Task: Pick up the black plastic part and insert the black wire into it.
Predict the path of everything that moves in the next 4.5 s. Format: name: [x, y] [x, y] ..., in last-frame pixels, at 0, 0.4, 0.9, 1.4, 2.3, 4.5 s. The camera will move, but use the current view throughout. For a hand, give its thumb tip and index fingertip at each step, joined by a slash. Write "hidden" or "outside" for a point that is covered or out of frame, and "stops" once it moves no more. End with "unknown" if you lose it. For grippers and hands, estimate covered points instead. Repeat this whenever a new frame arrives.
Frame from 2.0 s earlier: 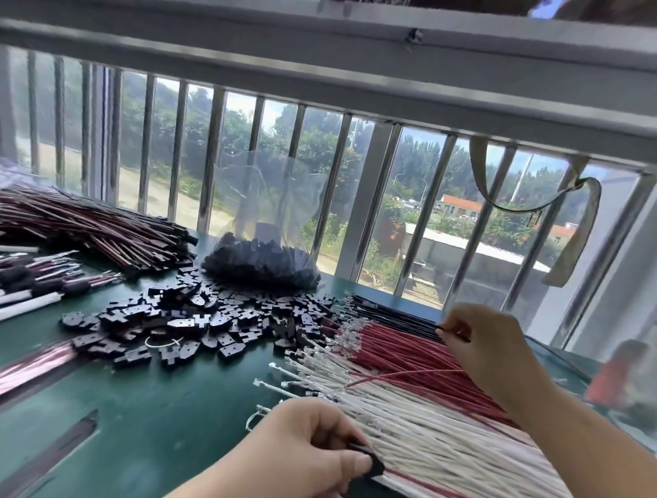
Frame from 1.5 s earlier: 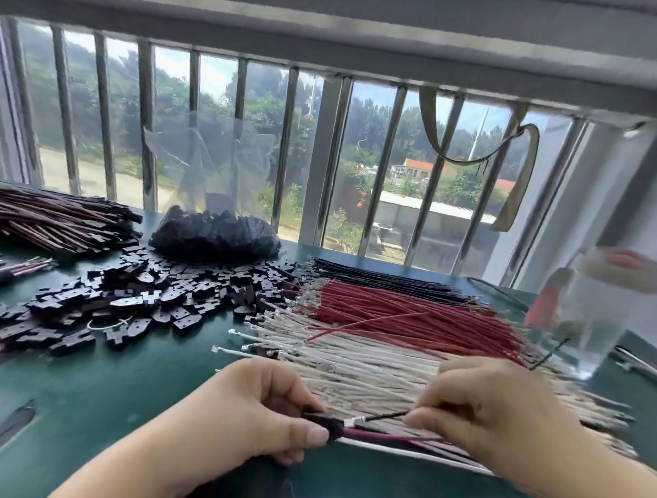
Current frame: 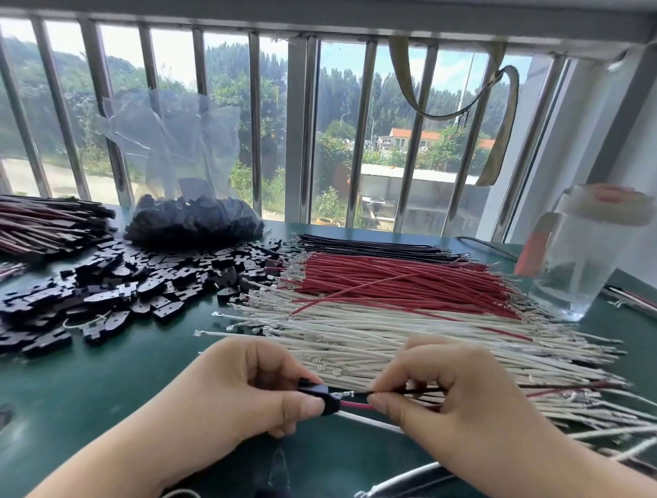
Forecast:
black plastic connector with red and white wires: [320, 396] [319, 382] [322, 389] [335, 400] [334, 400] hidden
black wire: [436, 390] [434, 385] [432, 388] [452, 388] [451, 386] hidden
left hand: [324, 423]/[327, 388] [322, 419]/[327, 380] [331, 408]/[338, 382] [344, 408]/[353, 394] [356, 430]/[343, 402] unknown
right hand: [362, 406]/[356, 390] [365, 390]/[363, 387] [359, 403]/[361, 400] [366, 403]/[379, 410] [370, 411]/[360, 397] unknown

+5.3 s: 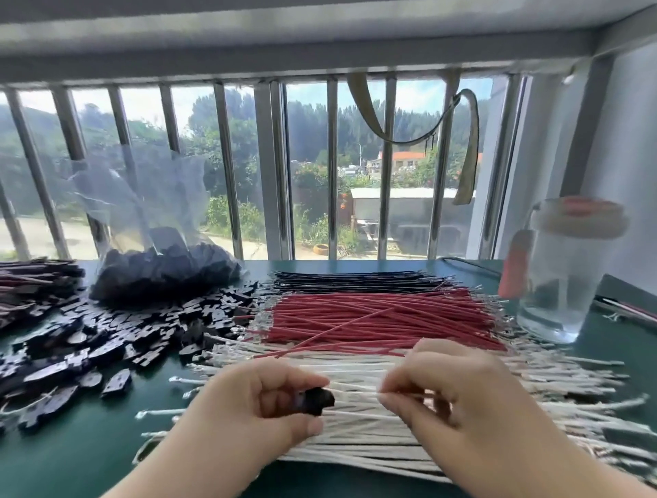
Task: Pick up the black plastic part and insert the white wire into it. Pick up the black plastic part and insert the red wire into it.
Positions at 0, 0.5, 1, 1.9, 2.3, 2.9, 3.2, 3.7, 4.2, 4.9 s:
black plastic connector: [315, 400] [321, 399] [337, 418] [322, 417] [305, 424] [249, 369] [252, 379] stops
white wire: [441, 398] [434, 410] [429, 430] [406, 430] [390, 431] [334, 377] hidden hidden hidden [352, 389]
red wire: hidden hidden hidden hidden [364, 321] [366, 309] [389, 353] [390, 358] [391, 362] [383, 350]
left hand: [326, 447]/[335, 381] [343, 462]/[332, 378] [366, 468]/[356, 394] [338, 440]/[341, 425] [321, 429]/[316, 438] [260, 378]/[261, 378] [262, 416]/[269, 385] [260, 401]/[270, 386] [262, 395]/[268, 388] [269, 379]/[271, 374]
right hand: [376, 408]/[377, 403] [372, 416]/[368, 404] [351, 433]/[371, 458] [337, 438]/[350, 435] [298, 335]/[286, 327] [328, 325]/[292, 314] [289, 364]/[294, 362] [281, 369]/[282, 363] [278, 377]/[279, 369] [283, 376]/[274, 374]

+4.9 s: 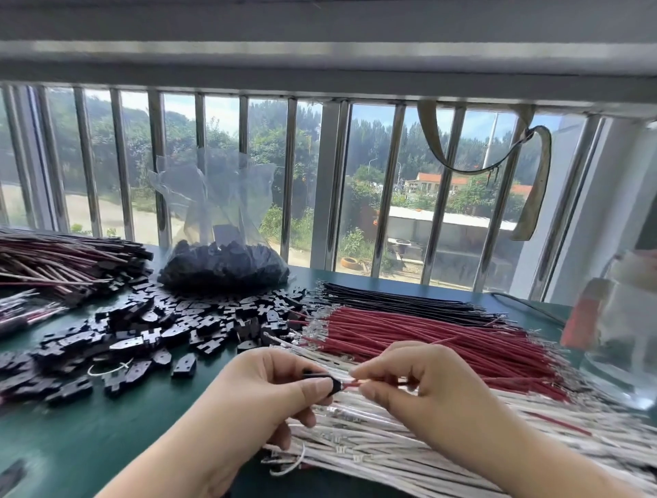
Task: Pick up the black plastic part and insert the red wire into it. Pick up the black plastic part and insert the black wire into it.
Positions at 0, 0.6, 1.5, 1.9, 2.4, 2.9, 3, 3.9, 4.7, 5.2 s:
black plastic connector: [322, 383] [332, 401] [336, 405] [338, 407] [342, 423] [342, 417] [343, 415] [359, 433] [358, 405] [357, 409]
white wire: [421, 416] [428, 417] [439, 421] [444, 424] [456, 457] [457, 451] [459, 450] [451, 461] hidden hidden
red wire: [457, 382] [434, 392] [453, 398] [463, 401] [467, 437] [464, 431] [466, 430] [469, 447] [470, 425] [476, 420]
black wire: hidden hidden hidden [492, 345] [497, 403] [470, 420] [471, 419] [473, 400] [471, 406] [462, 414]
left hand: [338, 390]/[339, 385] [354, 410]/[349, 413] unknown
right hand: [351, 389]/[344, 386] [359, 359]/[367, 377] unknown

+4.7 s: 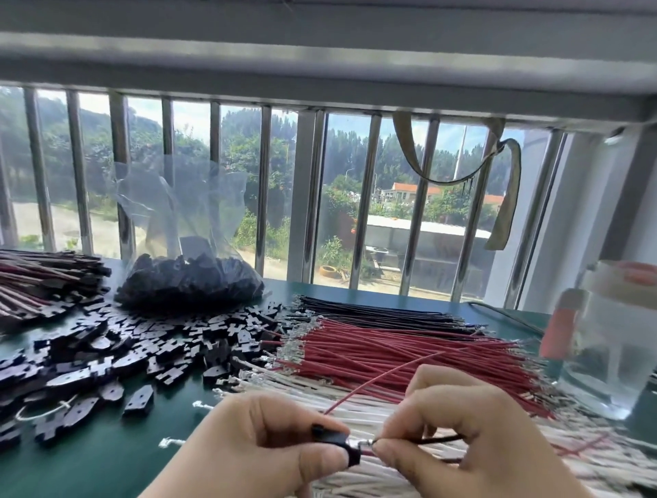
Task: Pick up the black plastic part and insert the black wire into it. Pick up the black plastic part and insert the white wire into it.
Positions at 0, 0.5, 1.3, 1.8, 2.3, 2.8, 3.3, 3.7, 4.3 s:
black plastic connector: [337, 444] [336, 447] [344, 466] [263, 403] [272, 464] outside outside stops
white wire: hidden hidden hidden [395, 404] hidden hidden hidden outside outside
red wire: [460, 460] [467, 455] [485, 476] [408, 394] [440, 446] outside outside stops
black wire: [460, 437] [451, 449] [479, 465] [408, 388] [444, 442] outside outside stops
black plastic connector: hidden hidden hidden hidden hidden hidden [158, 395] [241, 425] [273, 446]
left hand: outside/[357, 447] [363, 474]/[359, 451] [371, 456]/[356, 458] [273, 402]/[276, 406] [179, 427]/[161, 462] [148, 397]/[165, 386] [152, 395]/[161, 383] [250, 441]/[258, 421] [283, 464]/[291, 449]
right hand: [369, 486]/[371, 479] [358, 466]/[350, 454] [362, 478]/[360, 469] [541, 391]/[489, 411] outside/[378, 475] outside [372, 408]/[362, 409] [316, 469]/[327, 476] [318, 485]/[329, 468]

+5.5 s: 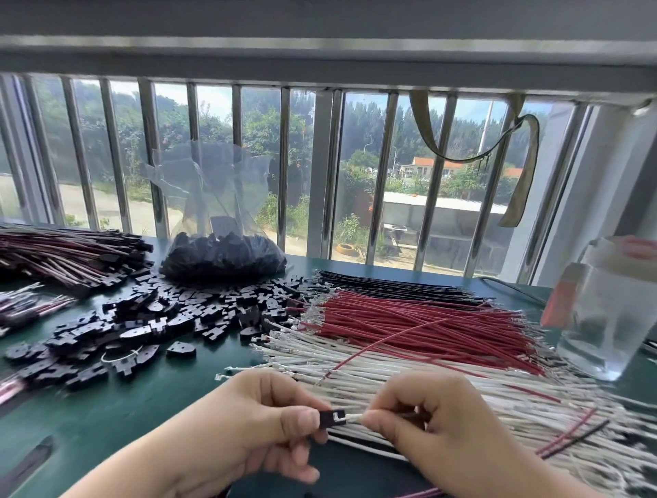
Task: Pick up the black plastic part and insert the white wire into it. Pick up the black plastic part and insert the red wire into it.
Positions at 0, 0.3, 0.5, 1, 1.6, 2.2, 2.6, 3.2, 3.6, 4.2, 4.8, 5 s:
black plastic connector: [331, 418] [329, 436] [339, 441] [331, 410] [343, 421] [307, 391] [305, 383] [298, 374] [299, 374] [296, 373] [300, 379] [300, 384]
white wire: [431, 417] [436, 434] [443, 441] [440, 426] [442, 447] [405, 410] [397, 400] [386, 394] [389, 397] [380, 393] [384, 397] [383, 401]
red wire: [388, 338] [388, 338] [388, 338] [388, 338] [388, 338] [396, 342] [404, 346] [421, 355] [416, 361] [418, 362] [412, 363] [411, 364]
left hand: [324, 468]/[330, 441] [316, 492]/[323, 452] outside/[335, 460] [330, 433]/[344, 409] [344, 441]/[343, 443] [302, 393]/[302, 391] [303, 385]/[303, 385] [306, 381]/[303, 374] [307, 380]/[300, 372] [295, 384]/[302, 380] [301, 385]/[308, 386] [312, 392]/[309, 390]
right hand: [354, 423]/[364, 424] [356, 445]/[362, 434] [356, 450]/[366, 442] [350, 430]/[355, 411] [348, 442]/[366, 436] [344, 362]/[338, 356] [342, 356]/[334, 351] [331, 368]/[340, 371] [330, 365]/[337, 378] [331, 366]/[332, 392] [342, 359]/[354, 404] [344, 363]/[355, 398]

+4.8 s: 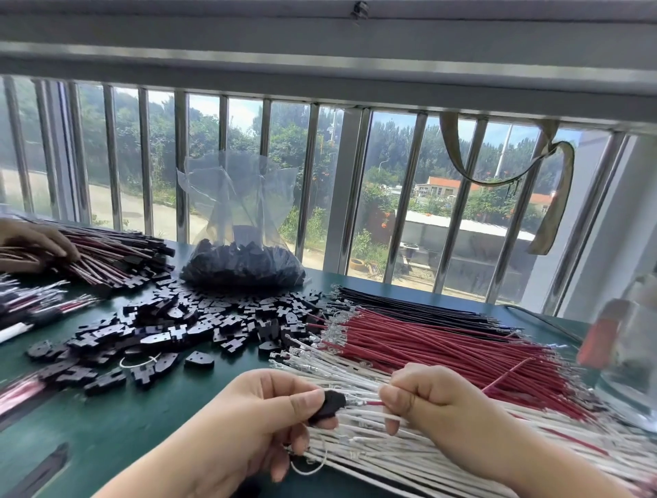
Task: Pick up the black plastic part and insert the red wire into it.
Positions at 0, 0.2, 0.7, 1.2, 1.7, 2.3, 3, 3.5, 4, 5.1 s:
black plastic connector: [328, 405] [329, 411] [329, 408] [328, 410] [334, 427] [335, 409] hidden hidden hidden [330, 415]
red wire: [452, 398] [449, 399] [450, 398] [455, 401] [463, 404] [465, 396] hidden hidden hidden [451, 410]
left hand: [331, 412]/[337, 413] [344, 421]/[337, 418] [329, 418]/[335, 421] [334, 424]/[330, 425] [344, 434]/[339, 437] [337, 430]/[338, 413] unknown
right hand: [375, 387]/[385, 438] [377, 391]/[385, 430] [376, 393]/[383, 429] [372, 396]/[382, 432] [360, 412]/[366, 417] [346, 413]/[345, 405] unknown

